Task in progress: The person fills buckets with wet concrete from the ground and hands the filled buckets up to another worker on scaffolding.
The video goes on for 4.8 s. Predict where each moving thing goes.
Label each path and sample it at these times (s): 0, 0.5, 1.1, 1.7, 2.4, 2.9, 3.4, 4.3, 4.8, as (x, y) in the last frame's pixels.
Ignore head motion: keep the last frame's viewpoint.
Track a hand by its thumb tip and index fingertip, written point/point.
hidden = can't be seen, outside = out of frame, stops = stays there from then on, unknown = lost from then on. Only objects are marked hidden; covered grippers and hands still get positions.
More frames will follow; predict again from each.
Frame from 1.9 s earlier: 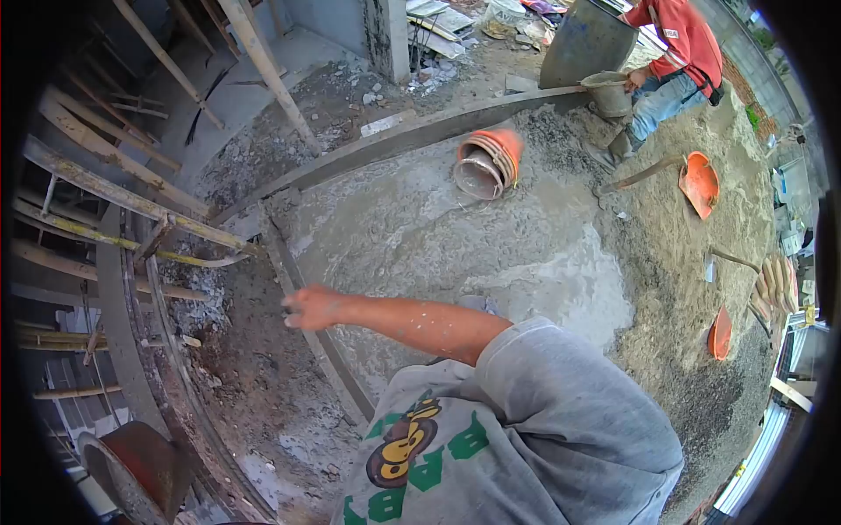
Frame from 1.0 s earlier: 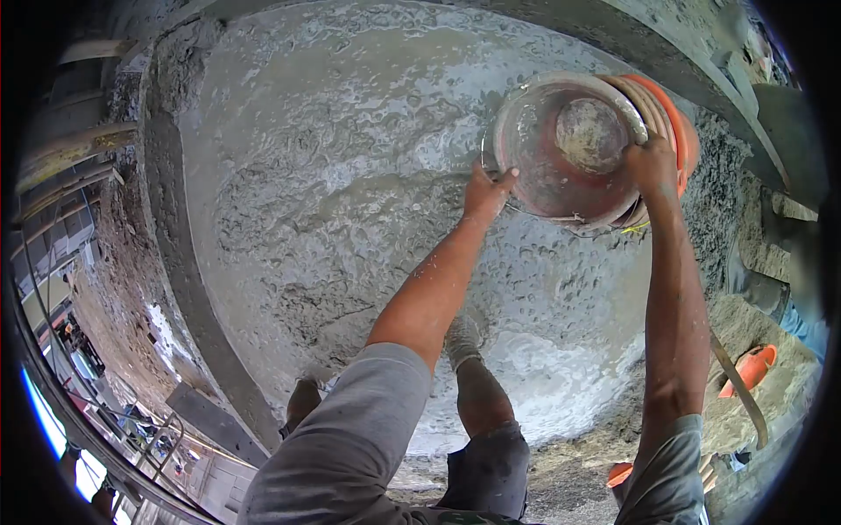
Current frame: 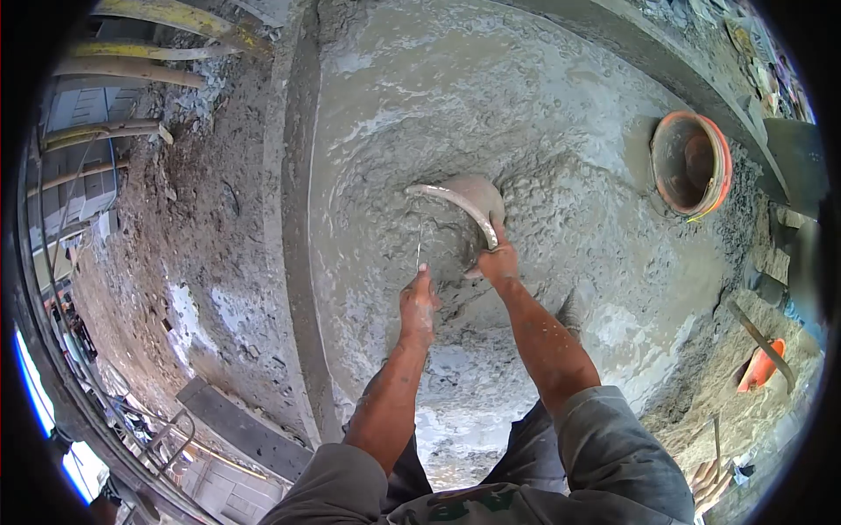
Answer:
cement-coated pale bucket: (455, 220) (341, 433) hidden hidden hidden hidden hidden hidden hidden
cement-stained orange bucket: (686, 163) (686, 163) (686, 163) (686, 163) (681, 162) (680, 164) (616, 136) (396, 280) (420, 307)
left hand: (428, 263)/(433, 289) (291, 487)/(311, 466) unknown
right hand: (487, 253)/(493, 219) (424, 413)/(426, 402) unknown

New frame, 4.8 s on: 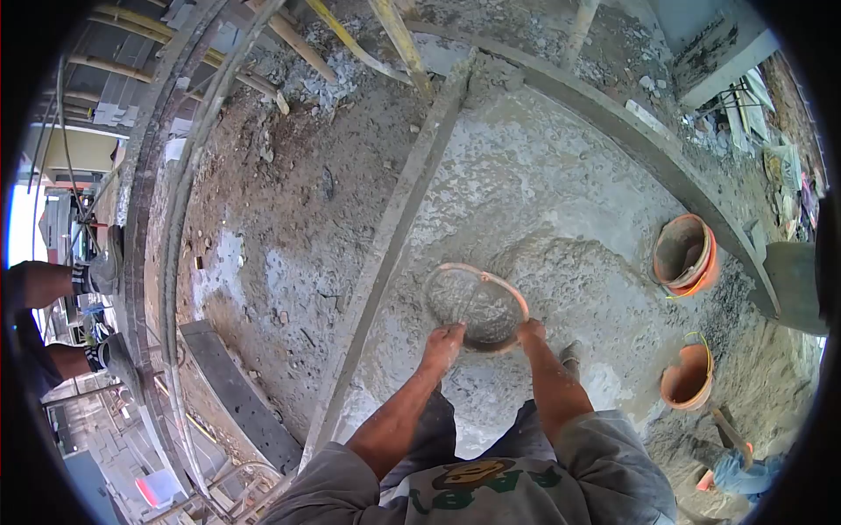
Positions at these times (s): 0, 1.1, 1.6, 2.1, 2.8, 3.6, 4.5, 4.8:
cement-stained orange bucket: (476, 308) (59, 370) hidden hidden hidden hidden hidden hidden
cement-stained orange bucket: (683, 252) (683, 252) (683, 252) (682, 250) (680, 281) (626, 186) (448, 285) (444, 310)

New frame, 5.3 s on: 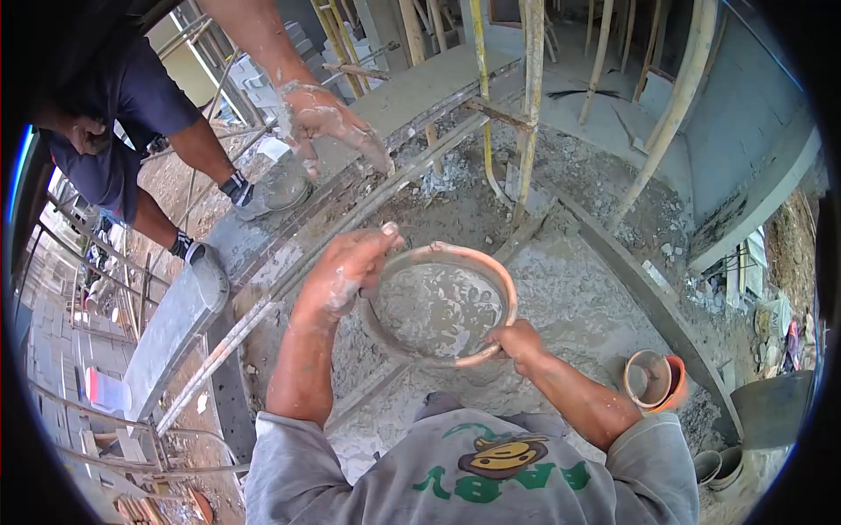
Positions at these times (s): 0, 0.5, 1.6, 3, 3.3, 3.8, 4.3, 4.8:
cement-stained orange bucket: (438, 304) (311, 190) hidden hidden hidden hidden hidden hidden
cement-stained orange bucket: (647, 378) (647, 378) (642, 380) (492, 334) (489, 360) (501, 356) (492, 336) (327, 217)
left hand: (389, 227)/(400, 246) (176, 46)/(183, 68) (632, 356)/(626, 352) (478, 377)/(479, 388) (487, 376)/(488, 387) (504, 358)/(503, 370) (487, 289)/(482, 307) (237, 35)/(240, 70)
right hand: (489, 334)/(489, 335) (322, 183)/(331, 182) (660, 385)/(668, 386) (505, 356)/(514, 334) (504, 380)/(511, 365) (521, 380)/(524, 380) (533, 360)/(531, 364) (407, 214)/(403, 219)

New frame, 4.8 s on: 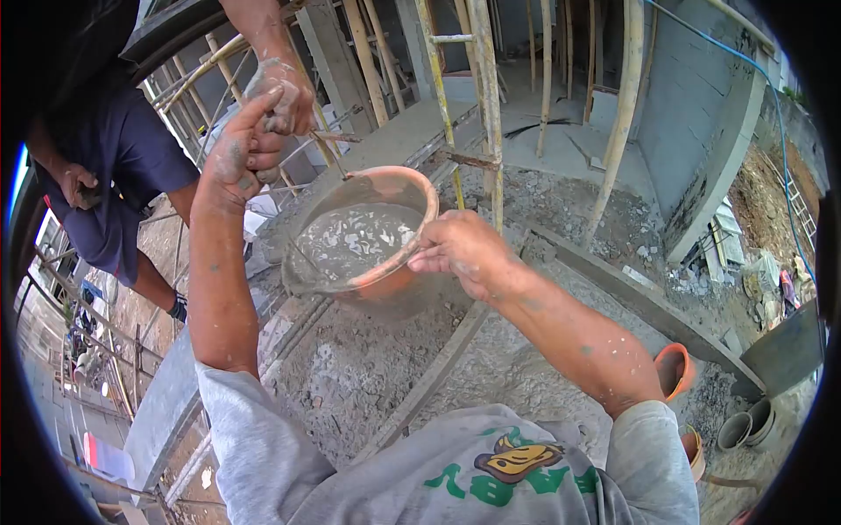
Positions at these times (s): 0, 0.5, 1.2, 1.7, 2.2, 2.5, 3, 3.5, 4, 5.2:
bright red-orange bucket: (671, 371) (671, 371) (669, 376) (667, 424) (686, 426) (686, 415) (675, 416) (594, 403) (572, 402) (516, 412)

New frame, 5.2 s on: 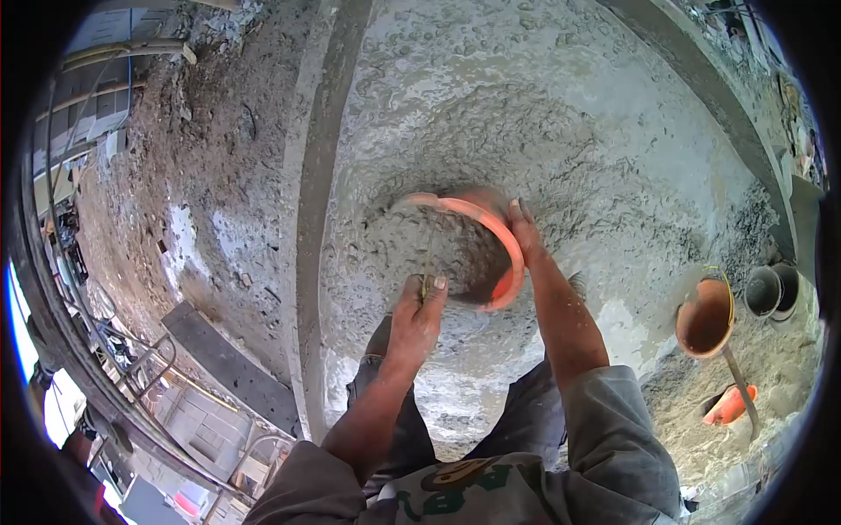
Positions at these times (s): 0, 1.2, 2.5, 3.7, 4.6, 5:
bright red-orange bucket: (460, 249) (302, 505) hidden hidden hidden hidden
left hand: (443, 283)/(439, 300) (189, 524)/(252, 496) unknown
right hand: (519, 203)/(519, 206) (420, 514)/(404, 486) unknown

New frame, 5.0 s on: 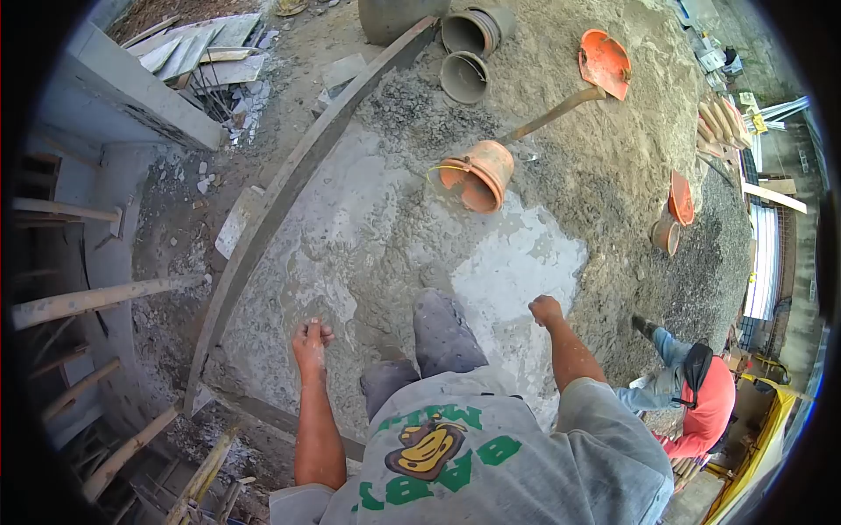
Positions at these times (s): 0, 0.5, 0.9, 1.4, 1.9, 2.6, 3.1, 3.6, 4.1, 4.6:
broken orange bucket with yellow handle: (469, 181) (466, 170) (466, 182) (457, 227) (413, 248) (340, 315) (321, 367) (383, 411) (378, 395) (377, 481)
pale orange bucket: (491, 165) (485, 156) (487, 166) hidden hidden (423, 213) stops
left hand: (314, 320)/(319, 324) (410, 305)/(412, 311) (416, 291)/(419, 296) (410, 253)/(385, 250) (407, 293)/(408, 298) (339, 335)/(348, 330) (369, 383)/(378, 382) (410, 431)/(421, 431) (393, 418)/(404, 418) (368, 509)/(384, 505)
right hand: (532, 308)/(533, 305) (480, 184)/(486, 171) (482, 194)/(487, 188) (482, 202)/(478, 193) (437, 229)/(434, 219) (365, 291)/(367, 285) (343, 357)/(322, 354) (402, 400)/(382, 387) (374, 362)/(373, 352) (382, 451)/(385, 449)

